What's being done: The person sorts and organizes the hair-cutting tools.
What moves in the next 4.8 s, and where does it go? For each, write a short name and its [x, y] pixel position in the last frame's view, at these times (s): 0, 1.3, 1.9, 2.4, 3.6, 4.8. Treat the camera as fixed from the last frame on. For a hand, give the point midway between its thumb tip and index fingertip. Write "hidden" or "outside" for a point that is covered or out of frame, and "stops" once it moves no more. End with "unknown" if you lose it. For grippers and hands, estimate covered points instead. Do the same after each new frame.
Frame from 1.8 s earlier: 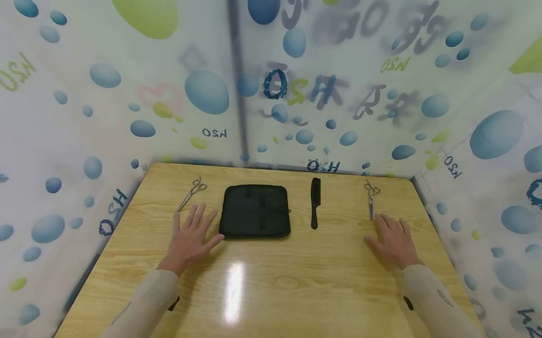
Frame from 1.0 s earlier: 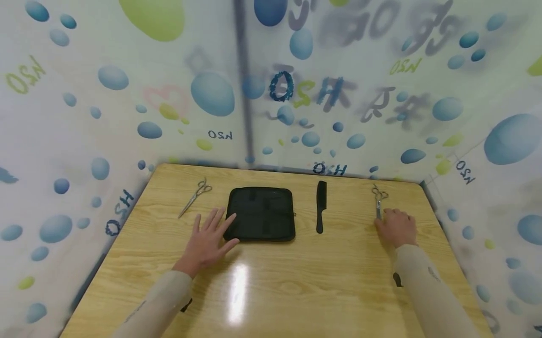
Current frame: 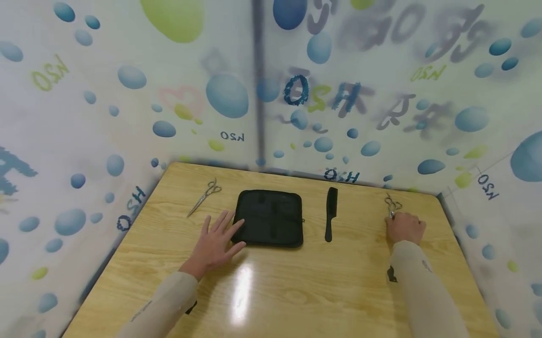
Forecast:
silver thinning shears: [392, 211] [383, 218] [379, 221] [363, 213] [303, 220] [285, 238]
right hand: [387, 220] [386, 229] [381, 230] [366, 220] [309, 221] [286, 236]

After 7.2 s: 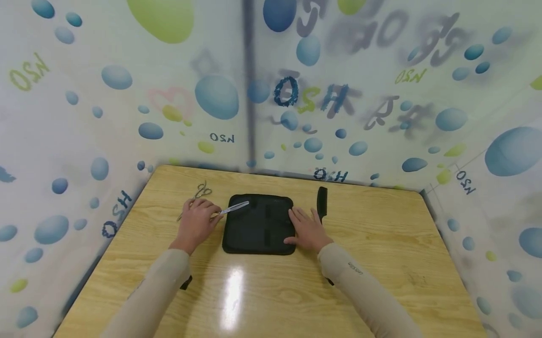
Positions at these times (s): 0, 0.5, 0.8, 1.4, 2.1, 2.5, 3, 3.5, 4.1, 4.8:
silver thinning shears: [224, 212] [224, 213] [224, 214] [226, 214] [233, 213] [236, 213] [242, 213] [242, 213] stops
black tool case: [259, 223] [259, 233] stops
left hand: [217, 215] [214, 215] [216, 215] [221, 215] [226, 214] [229, 213] [234, 214] [233, 212] [227, 214] [232, 210]

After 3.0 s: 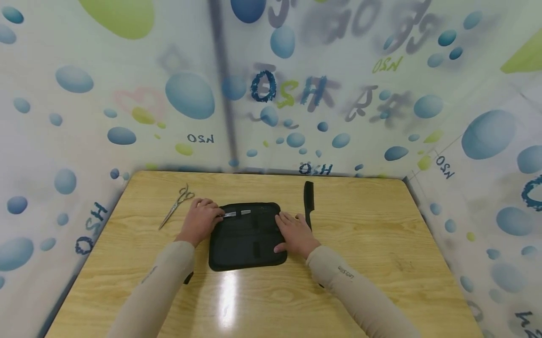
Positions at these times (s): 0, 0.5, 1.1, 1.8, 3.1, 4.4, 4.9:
silver thinning shears: [227, 215] [227, 215] [228, 216] [232, 214] [237, 213] [243, 213] [243, 212]

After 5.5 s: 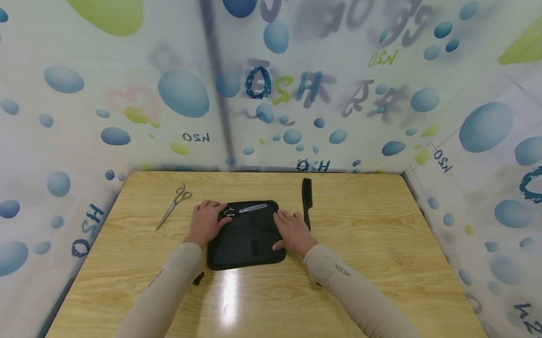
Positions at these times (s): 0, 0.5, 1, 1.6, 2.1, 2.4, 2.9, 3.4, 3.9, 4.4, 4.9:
left hand: [224, 211] [226, 211] [227, 210] [227, 210] [227, 210] [223, 207] [199, 211] [173, 209] [167, 209] [168, 214] [171, 214]

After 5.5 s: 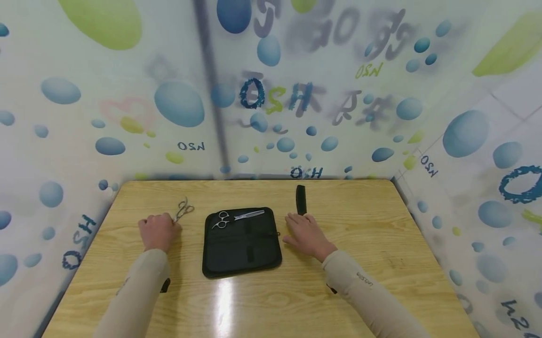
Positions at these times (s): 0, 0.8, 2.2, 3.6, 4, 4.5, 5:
silver pointed scissors: [178, 219] [182, 217] [245, 229] [266, 247] [269, 244] [276, 234] [280, 230]
left hand: [167, 229] [173, 225] [234, 237] [253, 247] [248, 241] [218, 237] [211, 251]
right hand: [280, 228] [276, 231] [266, 227] [263, 247] [268, 244] [277, 236] [282, 231]

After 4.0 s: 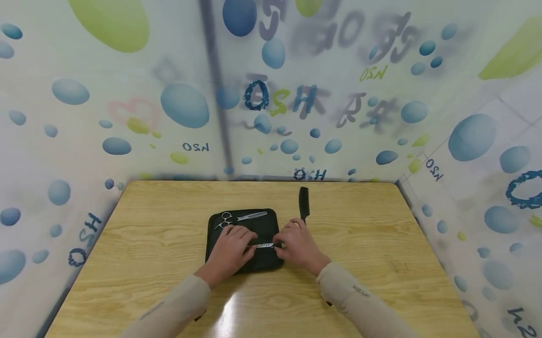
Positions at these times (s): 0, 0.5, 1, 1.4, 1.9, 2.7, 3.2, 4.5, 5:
silver pointed scissors: [271, 245] [279, 236] [283, 231] [284, 230] [283, 231] [281, 230] [278, 230] [267, 229] [264, 229]
left hand: [251, 242] [221, 238] [213, 251] stops
right hand: [270, 246] [280, 237] [285, 232] [286, 231] [284, 231] [277, 231] [275, 229] [267, 227] [263, 228]

